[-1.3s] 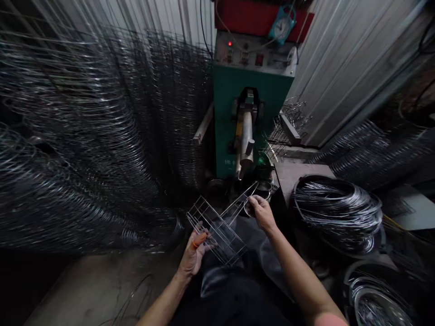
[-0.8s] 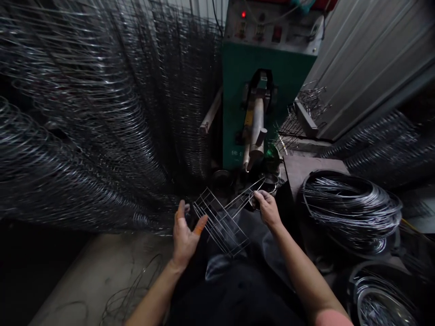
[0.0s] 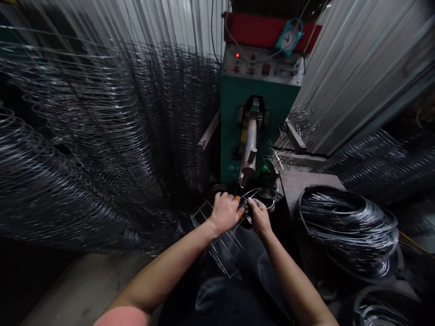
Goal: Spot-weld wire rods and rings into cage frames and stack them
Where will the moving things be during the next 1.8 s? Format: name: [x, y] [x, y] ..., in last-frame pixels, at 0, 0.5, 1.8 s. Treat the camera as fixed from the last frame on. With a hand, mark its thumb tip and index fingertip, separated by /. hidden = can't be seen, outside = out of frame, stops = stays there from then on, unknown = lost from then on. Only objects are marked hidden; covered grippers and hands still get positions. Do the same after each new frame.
round wire cage frame: [221, 232] [222, 220] [221, 222]
left hand: [244, 209]/[239, 201] [244, 195]/[238, 193] [207, 232]/[191, 211]
right hand: [248, 198]/[248, 205] [247, 187]/[246, 193] [236, 232]/[233, 233]

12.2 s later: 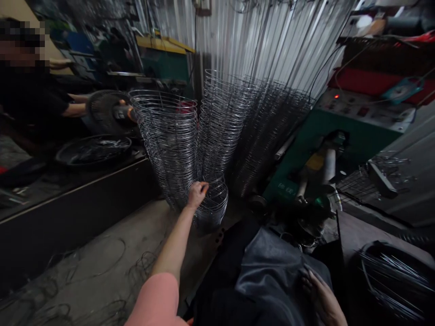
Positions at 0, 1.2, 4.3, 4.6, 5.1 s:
round wire cage frame: hidden [319, 245] hidden [296, 239] [284, 235]
large wire ring: hidden hidden outside [415, 288] [304, 246]
left hand: [207, 187]/[209, 187] [267, 236]/[263, 233] unknown
right hand: [309, 273]/[305, 266] [346, 259]/[336, 258] outside outside [314, 244]/[310, 244]

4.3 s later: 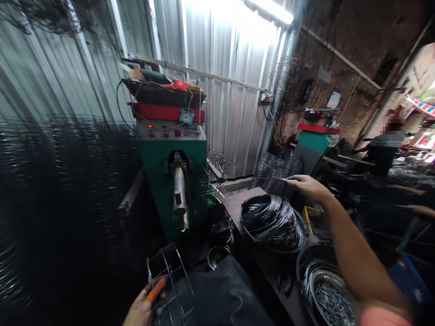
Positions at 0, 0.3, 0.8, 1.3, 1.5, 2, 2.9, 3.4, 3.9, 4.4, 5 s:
round wire cage frame: hidden [177, 289] [165, 300] [167, 304] [168, 301] [160, 269] [171, 253] [171, 253] [171, 253] [173, 249] [172, 248]
large wire ring: [262, 204] [237, 243] [190, 282] [190, 278] [193, 266] [191, 249] [193, 242] [194, 243] [193, 242] [192, 237] [191, 231]
right hand: [285, 181]/[286, 181] [254, 218]/[251, 217] [195, 270]/[195, 271] [202, 256]/[197, 259] [210, 235]/[206, 235] [204, 224]/[203, 226] [202, 220]/[202, 222] [203, 219]/[202, 221] [202, 219]/[201, 221] [185, 250]/[181, 245] [199, 225]/[198, 225]

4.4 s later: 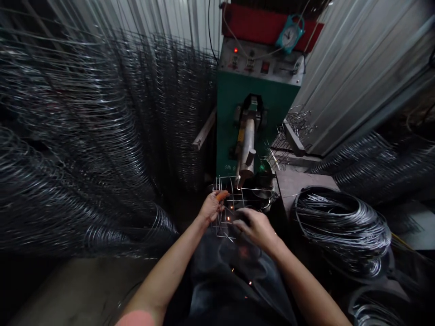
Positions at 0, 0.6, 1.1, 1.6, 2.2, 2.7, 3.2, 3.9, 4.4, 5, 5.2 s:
round wire cage frame: [228, 207] [228, 205] [227, 202] [227, 202] [227, 199] [226, 199] [196, 239] [209, 266] [206, 270] [216, 255] [219, 248]
large wire ring: [248, 206] [248, 200] [248, 196] [247, 196] [249, 193] [246, 192] [238, 227] [238, 223] [238, 235] [246, 237] [245, 231]
left hand: [228, 194]/[225, 195] [225, 190]/[222, 192] [223, 187]/[220, 189] [224, 186]/[221, 189] [224, 183]/[222, 185] [225, 182]/[222, 184] [180, 228]/[180, 230] [175, 249]/[194, 244] [178, 298]/[187, 278] [216, 263]/[202, 238] [219, 252]/[205, 230]
right hand: [239, 216]/[236, 208] [257, 198]/[255, 197] [255, 195]/[253, 195] [254, 194]/[252, 194] [253, 190]/[252, 191] [252, 190]/[252, 192] [273, 239]/[273, 218] [245, 282]/[238, 277] [235, 288]/[227, 281] [262, 250]/[261, 238] [253, 233]/[252, 228]

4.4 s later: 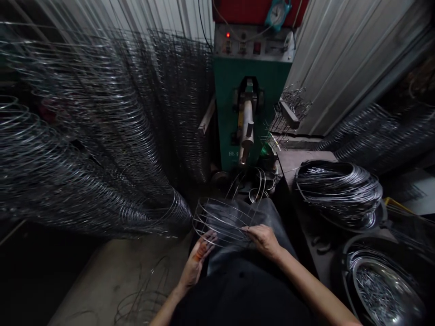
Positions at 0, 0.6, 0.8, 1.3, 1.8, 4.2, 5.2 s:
round wire cage frame: [223, 224] [230, 212] [232, 207] [236, 184] [238, 181] [234, 179] [236, 238]
large wire ring: [246, 197] [253, 194] [252, 193] [252, 173] [251, 168] [256, 171] [236, 190]
left hand: [204, 241]/[209, 232] [231, 216]/[217, 202] [232, 208]/[218, 197] [237, 176]/[224, 170] [238, 170]/[227, 165] [229, 171]/[226, 166] [208, 166]/[211, 148]
right hand: [247, 234]/[240, 231] [267, 202]/[265, 195] [259, 193]/[257, 192] [255, 164]/[256, 167] [255, 160]/[257, 163] [252, 172]/[255, 171] [250, 158]/[249, 159]

